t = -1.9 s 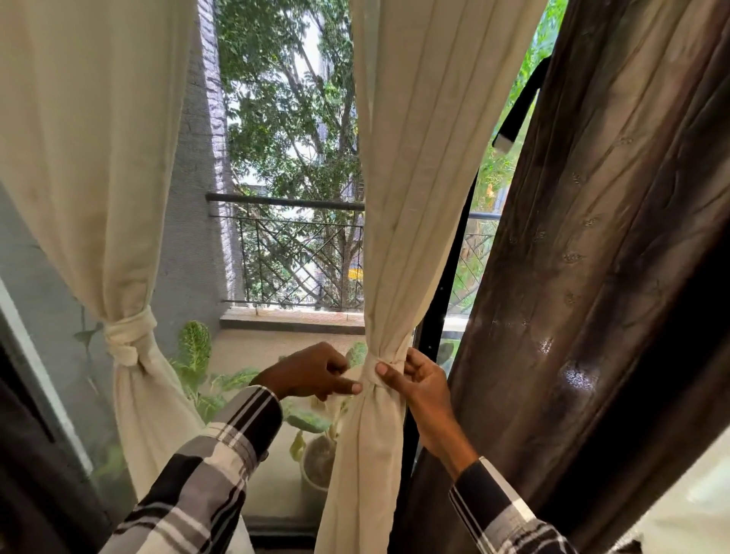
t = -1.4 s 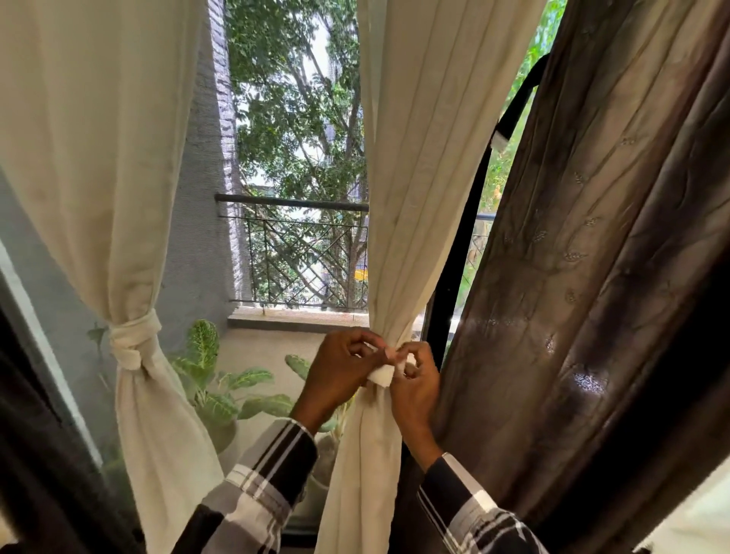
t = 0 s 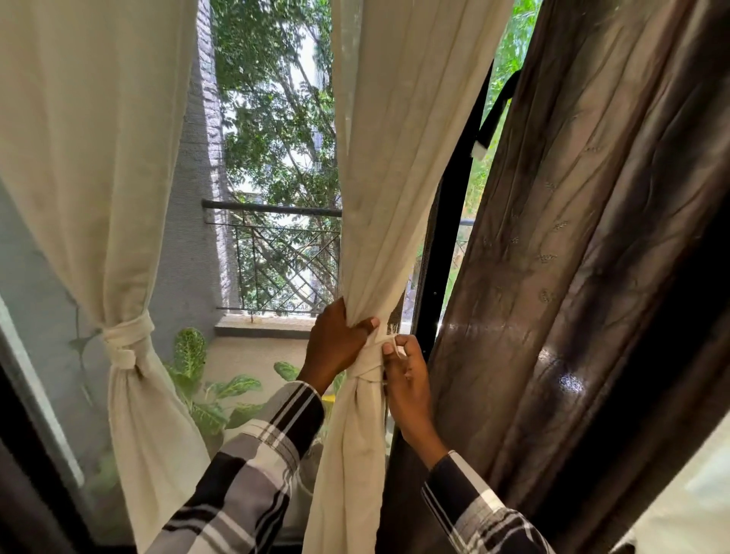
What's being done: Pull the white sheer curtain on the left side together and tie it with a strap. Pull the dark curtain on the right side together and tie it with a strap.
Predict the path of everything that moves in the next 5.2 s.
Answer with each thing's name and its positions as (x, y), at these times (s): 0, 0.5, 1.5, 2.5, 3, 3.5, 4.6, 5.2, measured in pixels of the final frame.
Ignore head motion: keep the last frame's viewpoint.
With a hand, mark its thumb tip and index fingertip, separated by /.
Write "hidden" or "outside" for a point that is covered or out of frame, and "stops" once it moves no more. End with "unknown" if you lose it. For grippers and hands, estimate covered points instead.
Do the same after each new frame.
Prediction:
white sheer curtain: (386, 228) (398, 187) outside outside outside outside outside outside
white sheer curtain: (94, 217) (94, 217) (94, 217) outside outside outside outside outside
dark brown curtain: (25, 491) (25, 491) (25, 491) (25, 491) (25, 491) outside outside outside
left hand: (378, 320)/(360, 304) (390, 326)/(375, 312) outside outside outside outside outside outside
right hand: (386, 343)/(381, 348) (396, 336)/(386, 333) outside outside outside outside outside outside

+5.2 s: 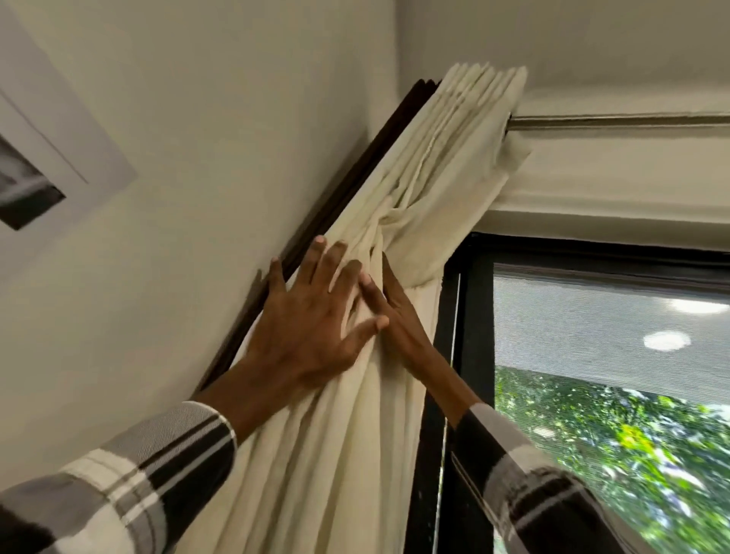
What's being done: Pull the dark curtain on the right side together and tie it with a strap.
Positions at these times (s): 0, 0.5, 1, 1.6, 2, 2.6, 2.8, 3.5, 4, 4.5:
white sheer curtain: (394, 303) (494, 450) outside hidden hidden hidden hidden hidden hidden hidden
white sheer curtain: (308, 314) (443, 445) hidden hidden hidden hidden hidden hidden hidden hidden
dark brown curtain: (314, 234) (337, 279) hidden hidden hidden hidden hidden hidden hidden hidden
left hand: (382, 311)/(357, 258) (444, 416)/(504, 334) unknown
right hand: (365, 276)/(377, 246) (499, 409)/(486, 346) unknown

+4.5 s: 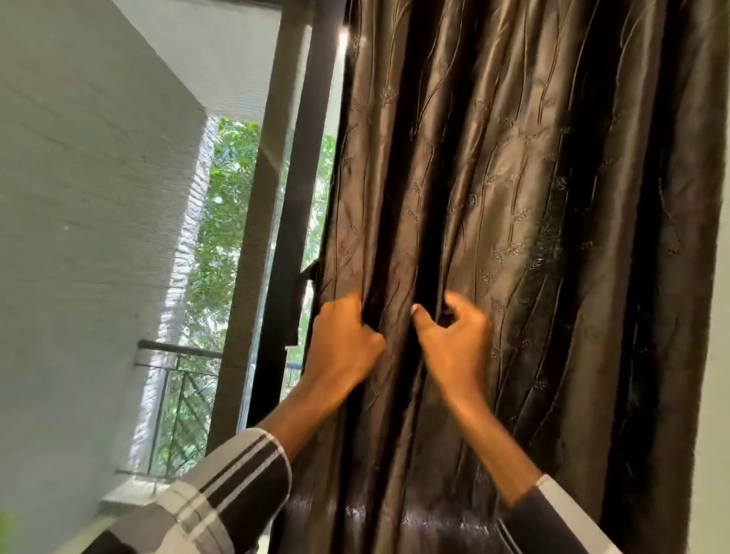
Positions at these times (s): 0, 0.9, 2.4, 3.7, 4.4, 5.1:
dark brown curtain: (496, 286) (521, 310) (505, 293) (444, 287) (444, 290) (453, 292)
left hand: (370, 322)/(374, 314) (404, 346)/(405, 362) (421, 377)/(420, 368) (391, 368)/(406, 377) (417, 399)/(427, 397) (432, 377)/(424, 393)
right hand: (415, 302)/(422, 308) (528, 310)/(621, 288) (466, 397)/(494, 355) (502, 292)/(530, 296) (464, 391)/(465, 396) (452, 404)/(461, 361)

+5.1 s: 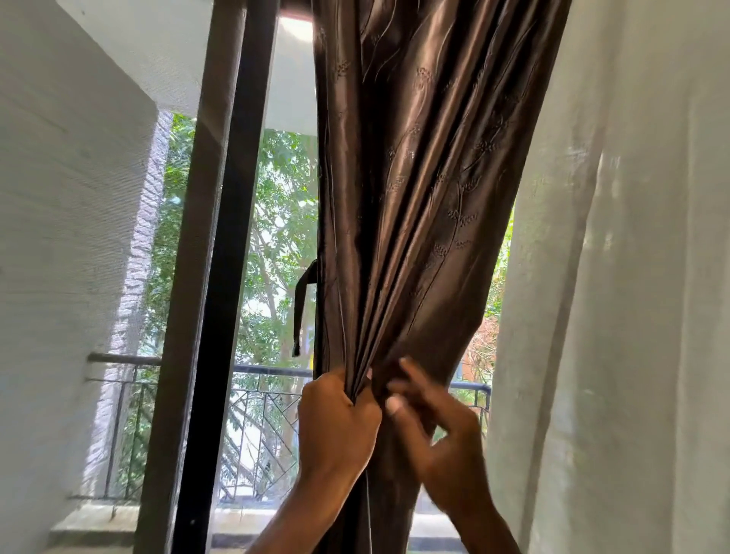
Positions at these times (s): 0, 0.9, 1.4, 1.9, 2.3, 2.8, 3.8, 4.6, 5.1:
dark brown curtain: (399, 286) (371, 290) (363, 291) (373, 285) (365, 275) (369, 269) (375, 264) (380, 269) (375, 274)
dark brown fabric strap: (301, 304) (301, 304) (301, 304) (344, 302) (371, 301) (397, 299) (393, 293) (423, 288) (416, 281)
left hand: (370, 374)/(365, 392) (382, 390)/(397, 405) (370, 294)/(375, 295) (372, 280)/(356, 271) (369, 287)/(375, 270) (374, 285)/(385, 257) (381, 288)/(392, 265) (366, 280)/(364, 275) (366, 271)/(330, 236)
right hand: (390, 402)/(401, 355) (364, 336)/(366, 326) (355, 351)/(362, 298) (413, 286)/(423, 265) (381, 290)/(372, 265) (382, 284)/(369, 273) (350, 290)/(372, 245) (421, 276)/(420, 269) (420, 272)/(431, 260)

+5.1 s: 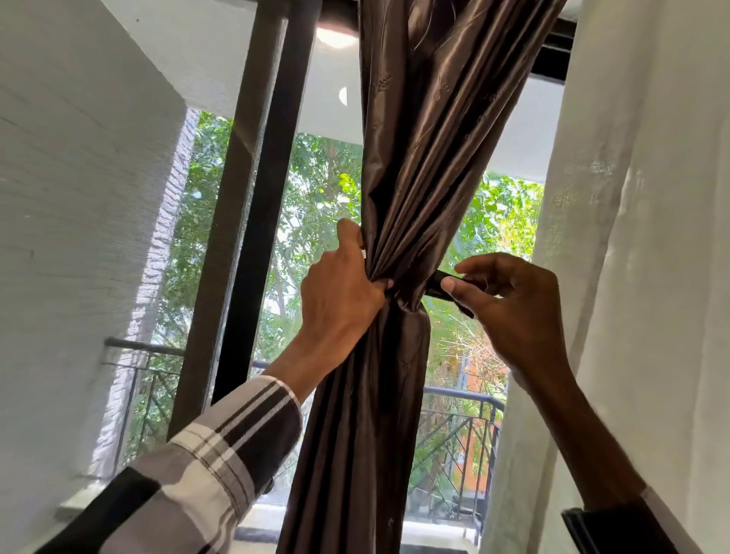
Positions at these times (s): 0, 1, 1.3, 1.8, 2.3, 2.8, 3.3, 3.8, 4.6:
dark brown curtain: (399, 280) (394, 283) (393, 284) (390, 279) (407, 275) (405, 274) (418, 272) stops
dark brown fabric strap: (445, 289) (389, 300) (393, 287) (399, 279) (407, 268) (401, 267) (415, 266) (411, 268) (416, 273)
left hand: (390, 276)/(359, 241) (377, 271)/(391, 285) (376, 270)/(392, 279) (363, 252)/(378, 259) (377, 256)/(395, 260) (387, 256)/(400, 261) (398, 260)/(416, 258) (394, 256)/(404, 265) (397, 271)/(399, 265)
right hand: (444, 281)/(456, 270) (356, 339)/(398, 254) (408, 311)/(399, 291) (437, 303)/(438, 296) (430, 273)/(424, 269) (383, 291)/(374, 281) (453, 262)/(443, 266) (418, 258)/(403, 252) (428, 261)/(404, 252)

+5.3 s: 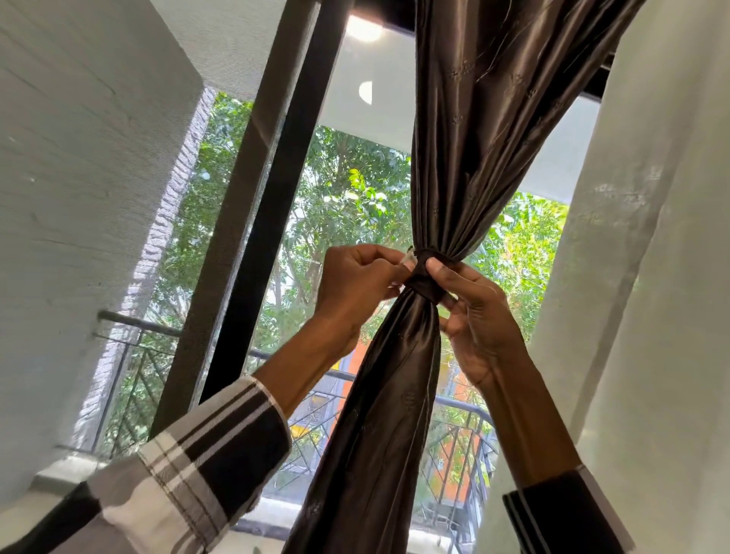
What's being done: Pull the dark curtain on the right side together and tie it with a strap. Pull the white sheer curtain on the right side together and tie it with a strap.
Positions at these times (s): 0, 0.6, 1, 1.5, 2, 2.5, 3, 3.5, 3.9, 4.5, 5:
white sheer curtain: (639, 286) (639, 286) (639, 286) (639, 286) outside outside outside outside outside outside outside
left hand: (409, 265)/(412, 267) (420, 231)/(417, 227) (533, 251)/(540, 240) (686, 319)/(625, 282) (628, 347)/(624, 347) (631, 488)/(656, 483) outside outside outside outside outside
right hand: (430, 270)/(419, 257) (436, 249)/(460, 249) (576, 292)/(590, 265) outside (703, 368)/outside (707, 471)/(714, 490) outside outside outside outside outside

